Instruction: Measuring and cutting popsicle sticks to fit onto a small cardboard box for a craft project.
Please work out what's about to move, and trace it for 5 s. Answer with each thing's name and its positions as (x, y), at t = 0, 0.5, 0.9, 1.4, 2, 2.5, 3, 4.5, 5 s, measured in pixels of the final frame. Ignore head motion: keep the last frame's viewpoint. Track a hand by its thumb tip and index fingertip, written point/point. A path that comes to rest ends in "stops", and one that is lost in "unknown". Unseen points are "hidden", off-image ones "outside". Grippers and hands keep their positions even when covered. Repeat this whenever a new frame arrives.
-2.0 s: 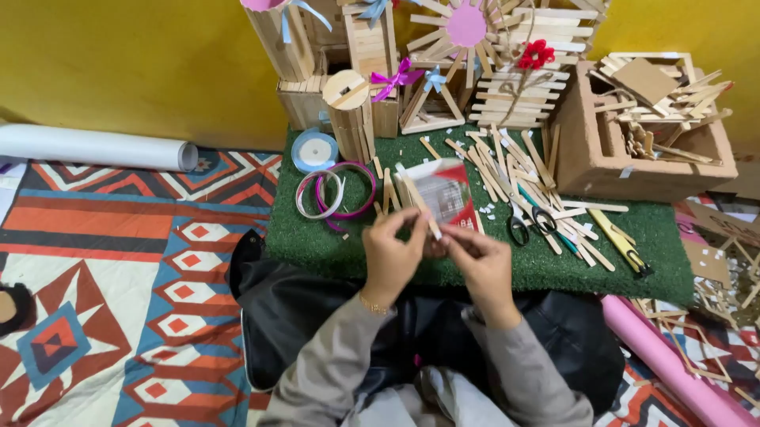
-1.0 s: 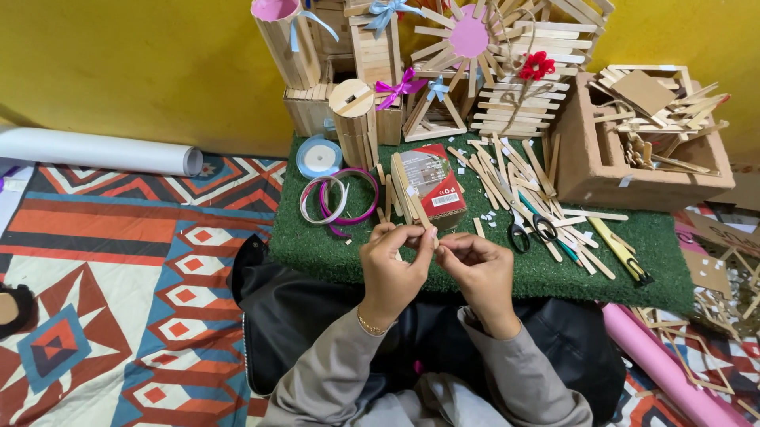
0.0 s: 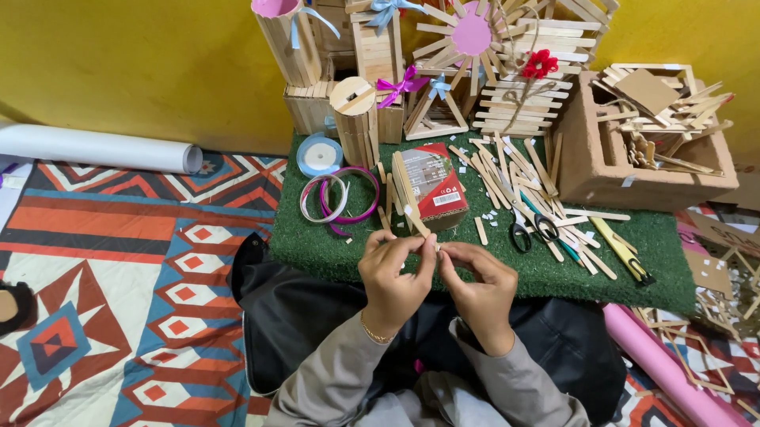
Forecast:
wooden popsicle stick: (422, 228) (420, 230) (420, 214) (434, 254) (405, 251) (407, 254) (409, 255) (451, 194) (419, 195)
left hand: (431, 235)/(427, 241) (430, 235)/(426, 241) (419, 233)/(423, 238) (431, 257)/(436, 258) (420, 240)/(424, 266) (424, 245)/(422, 277) (424, 245)/(422, 277) (401, 187)/(408, 164) (397, 165)/(407, 162)
right hand: (437, 254)/(444, 249) (445, 247)/(444, 249) (489, 232)/(492, 225) (472, 245)/(473, 230) (446, 263)/(446, 248) (440, 267)/(442, 260) (441, 266)/(441, 260) (452, 227)/(460, 208) (425, 220)/(428, 210)

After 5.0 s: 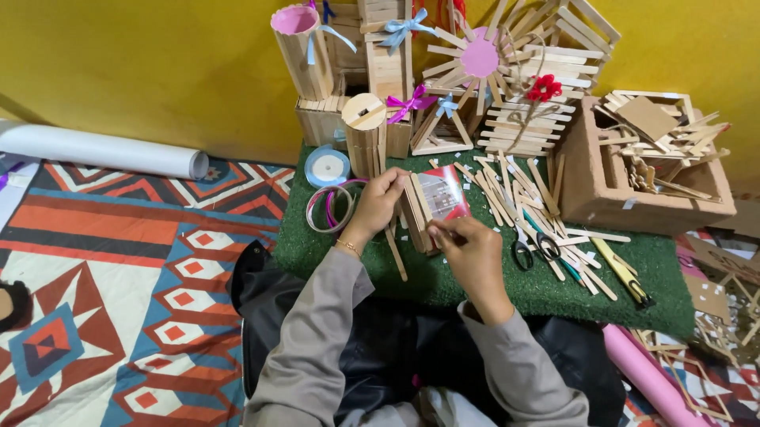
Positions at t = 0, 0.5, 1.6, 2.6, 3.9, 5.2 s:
wooden popsicle stick: (424, 209) (427, 214) (428, 227) (428, 227) (427, 222) (421, 196)
wooden popsicle stick: (395, 253) (395, 253) (395, 253) (395, 253) (395, 253) (410, 239)
left hand: (404, 178)/(414, 176) (407, 186)/(418, 188) (410, 190)/(418, 193) (411, 195)/(414, 189) (400, 186)/(407, 189) (384, 213)/(371, 200)
right hand: (430, 234)/(433, 224) (432, 240)/(435, 232) (439, 260)/(434, 268) (442, 252)/(437, 266) (442, 244)/(439, 255) (418, 270)/(421, 263)

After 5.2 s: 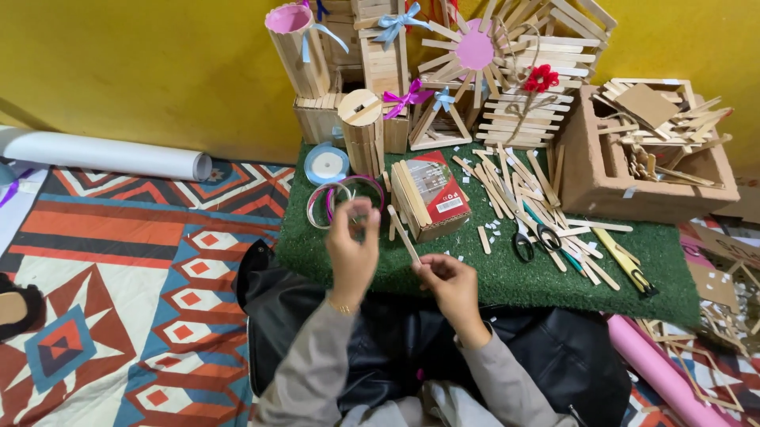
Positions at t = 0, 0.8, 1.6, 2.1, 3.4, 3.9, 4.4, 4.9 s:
wooden popsicle stick: (405, 237) (402, 250) (403, 254) (407, 258) (413, 265) (408, 248) (424, 270) (399, 265)
left hand: (378, 212)/(366, 200) (420, 263)/(416, 271) (422, 265)/(418, 278) (421, 268)/(417, 281) (422, 266)/(421, 277) (412, 261)/(417, 259) (416, 276)/(423, 274) (419, 264)/(421, 268)
right hand: (416, 268)/(420, 261) (419, 279)/(423, 273) (420, 283)/(424, 280) (420, 286)/(423, 289) (425, 276)/(425, 277) (470, 244)/(470, 239) (459, 254)/(460, 235) (438, 269)/(439, 257)

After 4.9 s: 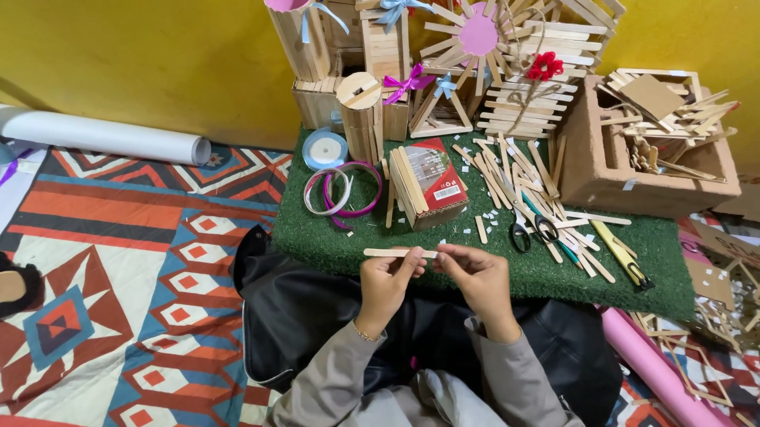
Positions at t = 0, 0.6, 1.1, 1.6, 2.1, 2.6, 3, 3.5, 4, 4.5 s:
small red cardboard box: (429, 181) (429, 181) (429, 181) (429, 181) (429, 181) (429, 181) (429, 181) (429, 181) (430, 201) (440, 200)
wooden popsicle stick: (414, 179) (414, 179) (414, 179) (414, 179) (414, 179) (414, 179) (414, 179) (414, 179) (416, 202) hidden
wooden popsicle stick: (400, 253) (400, 255) (399, 254) (398, 256) (398, 254) (409, 262) (422, 267) (446, 257) (458, 208) (437, 211)
left hand: (420, 252)/(422, 257) (422, 252)/(421, 265) (418, 250)/(418, 265) (417, 251)/(417, 266) (414, 251)/(418, 255) (426, 256)/(432, 254) (433, 255)/(431, 247) (439, 255)/(454, 242) (404, 170)/(409, 168) (415, 175)/(421, 177)
right hand: (439, 258)/(440, 246) (430, 267)/(434, 263) (432, 263)/(428, 258) (427, 260)/(428, 258) (478, 233)/(478, 225) (480, 229)/(484, 223) (468, 246)/(465, 253) (444, 266)/(443, 266) (455, 219)/(463, 208) (439, 222)/(444, 213)

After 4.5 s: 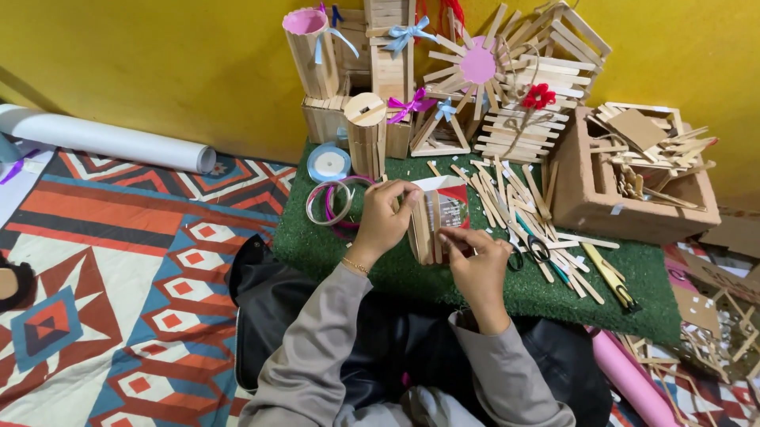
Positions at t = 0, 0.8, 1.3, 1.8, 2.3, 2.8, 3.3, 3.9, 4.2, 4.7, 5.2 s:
wooden popsicle stick: (436, 228) (433, 226) (431, 224) (432, 224) (426, 226) (435, 225) (432, 227) (431, 230) (427, 223) (426, 223) (421, 221)
left hand: (416, 193)/(421, 195) (419, 193)/(424, 197) (417, 193)/(423, 197) (422, 192)/(425, 200) (420, 189)/(424, 196) (419, 189)/(423, 199) (419, 189)/(420, 204) (422, 199)/(424, 200) (419, 194)/(420, 200) (416, 186)/(415, 200) (393, 187)/(403, 194)
right hand: (437, 239)/(442, 230) (434, 238)/(437, 230) (435, 240)/(435, 231) (436, 234)/(441, 232) (469, 222)/(466, 232) (441, 215)/(426, 186) (438, 213)/(426, 174) (430, 211)/(430, 178) (432, 247)/(442, 234) (434, 262)/(429, 252) (451, 267)/(474, 243)

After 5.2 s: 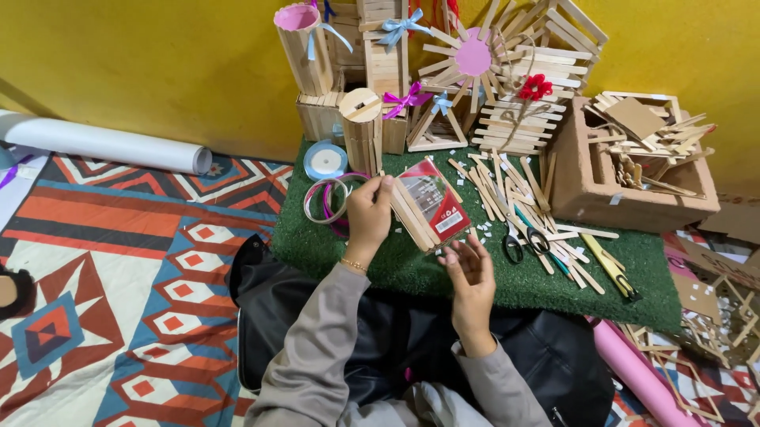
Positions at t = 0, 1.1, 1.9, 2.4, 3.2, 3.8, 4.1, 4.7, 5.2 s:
small red cardboard box: (430, 206) (423, 212) (420, 213) (419, 217) (417, 220) (435, 221) (451, 215) (473, 201) (450, 211)
wooden popsicle stick: (417, 212) (410, 226) (412, 228) (415, 231) (412, 235) (431, 237) (446, 234) (460, 219) (443, 232)
left hand: (388, 180)/(398, 186) (376, 206)/(394, 214) (380, 203)/(391, 208) (390, 216)/(388, 226) (403, 237)/(398, 216) (408, 237)/(401, 237) (416, 234)/(404, 236) (422, 209)/(412, 187) (410, 219)/(409, 231)
right hand: (448, 258)/(471, 233) (438, 248)/(470, 226) (435, 251)/(467, 217) (440, 248)/(468, 216) (448, 245)/(467, 213) (467, 244)/(485, 213) (480, 248)/(512, 213) (485, 240)/(535, 206) (481, 239)/(508, 205)

